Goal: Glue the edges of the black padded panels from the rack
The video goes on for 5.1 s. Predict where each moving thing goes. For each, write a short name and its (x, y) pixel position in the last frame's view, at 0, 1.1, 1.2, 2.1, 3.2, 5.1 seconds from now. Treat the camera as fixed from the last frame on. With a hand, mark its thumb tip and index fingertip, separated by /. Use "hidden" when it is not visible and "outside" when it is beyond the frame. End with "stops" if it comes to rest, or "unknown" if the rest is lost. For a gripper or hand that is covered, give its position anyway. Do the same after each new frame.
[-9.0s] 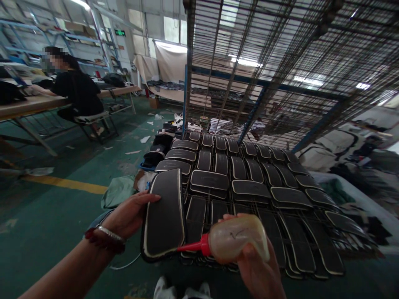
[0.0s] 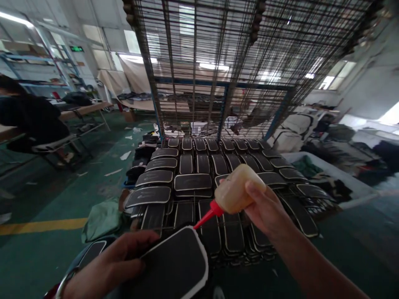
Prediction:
glue squeeze bottle with red nozzle: (236, 190) (234, 200) (236, 202) (243, 199) (223, 240) (244, 210)
black padded panel with white edging: (165, 270) (165, 275) (165, 273) (168, 242) (154, 257) (168, 211)
left hand: (139, 267)/(159, 237) (146, 271)/(165, 252) (147, 266)/(165, 251) (158, 242)/(161, 230) (156, 229)/(157, 218) (151, 216)/(148, 207)
right hand: (247, 181)/(236, 177) (242, 193)/(235, 185) (244, 194)/(237, 186) (253, 192)/(249, 194) (233, 236)/(226, 217) (256, 209)/(251, 197)

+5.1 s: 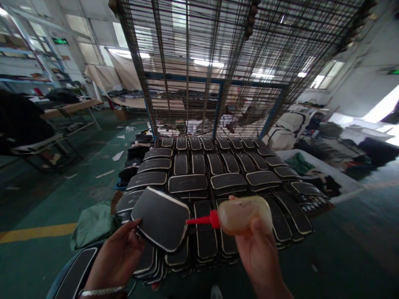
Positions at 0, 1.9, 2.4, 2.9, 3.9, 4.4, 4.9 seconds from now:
glue squeeze bottle with red nozzle: (241, 216) (241, 212) (212, 220) (253, 182) (246, 196) (237, 211) (228, 230)
black padded panel with white edging: (160, 218) hidden (183, 214) (176, 226) (175, 231) (168, 240) (160, 249)
right hand: (254, 216)/(248, 201) (288, 209)/(261, 207) (218, 204)/(205, 208) (267, 175)/(258, 173) (257, 191)/(250, 187) (248, 205)/(240, 197) (238, 229)/(234, 211)

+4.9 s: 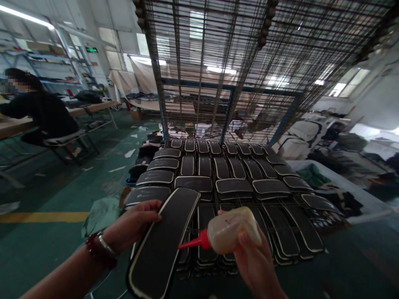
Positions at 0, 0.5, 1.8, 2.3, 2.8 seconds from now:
glue squeeze bottle with red nozzle: (229, 231) (223, 250) (229, 207) (244, 212) (267, 226)
black padded panel with white edging: (164, 241) (161, 235) (179, 240) (170, 247) (162, 253)
left hand: (167, 220)/(168, 212) (161, 215)/(161, 208) (176, 224)/(174, 216) unknown
right hand: (239, 231)/(236, 214) (237, 252)/(229, 226) (236, 209)/(235, 193) (251, 205)/(244, 204) (270, 222)/(267, 218)

